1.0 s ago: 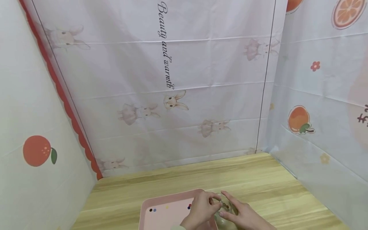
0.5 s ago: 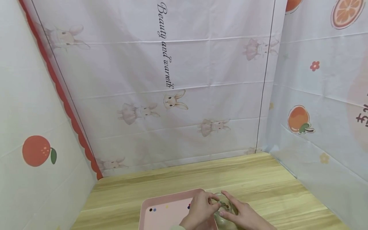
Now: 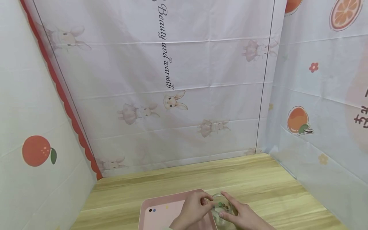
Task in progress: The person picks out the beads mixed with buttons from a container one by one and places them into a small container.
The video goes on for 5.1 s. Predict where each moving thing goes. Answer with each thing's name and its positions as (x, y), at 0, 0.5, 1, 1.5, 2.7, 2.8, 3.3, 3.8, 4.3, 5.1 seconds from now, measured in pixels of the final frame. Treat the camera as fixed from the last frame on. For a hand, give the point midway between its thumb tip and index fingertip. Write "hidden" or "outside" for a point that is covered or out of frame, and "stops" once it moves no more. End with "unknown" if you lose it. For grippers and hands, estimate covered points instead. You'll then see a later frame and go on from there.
pale translucent bead: hidden hidden hidden hidden (210, 197) (211, 197) (214, 197) (217, 201) hidden hidden
left hand: (212, 202) (209, 229) outside outside (208, 197) (209, 197) (212, 197) (215, 200) (216, 203) (213, 205)

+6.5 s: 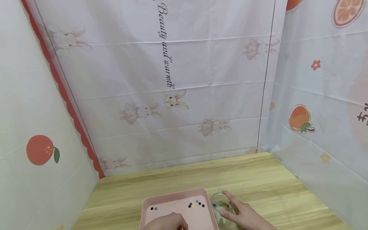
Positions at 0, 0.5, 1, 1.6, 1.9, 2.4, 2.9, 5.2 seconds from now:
green glass bead: hidden hidden hidden (211, 206) (211, 196) (215, 192) (217, 194) hidden
left hand: outside outside outside (209, 209) (209, 196) (212, 192) (215, 194) unknown

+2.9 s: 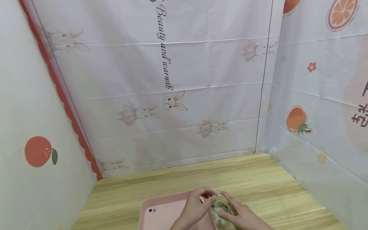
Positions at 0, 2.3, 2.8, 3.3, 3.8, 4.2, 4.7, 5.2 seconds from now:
dark blue glass bead: hidden hidden hidden hidden hidden (183, 210) (191, 196) (202, 195)

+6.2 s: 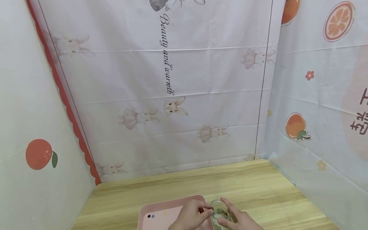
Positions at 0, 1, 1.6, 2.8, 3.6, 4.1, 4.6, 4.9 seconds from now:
clear glass bead: hidden hidden hidden hidden hidden hidden (166, 218) (170, 211)
left hand: (211, 210) (213, 213) (189, 218) unknown

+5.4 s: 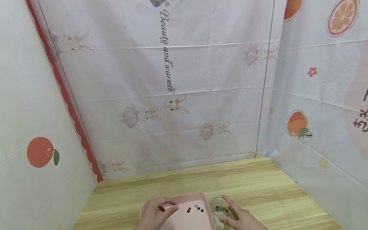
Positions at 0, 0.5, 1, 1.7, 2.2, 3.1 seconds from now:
clear glass bead: (177, 204) (186, 200) (190, 198) (209, 198) (218, 203) hidden
left hand: (175, 204) (183, 200) (188, 197) (207, 197) (218, 203) (220, 204)

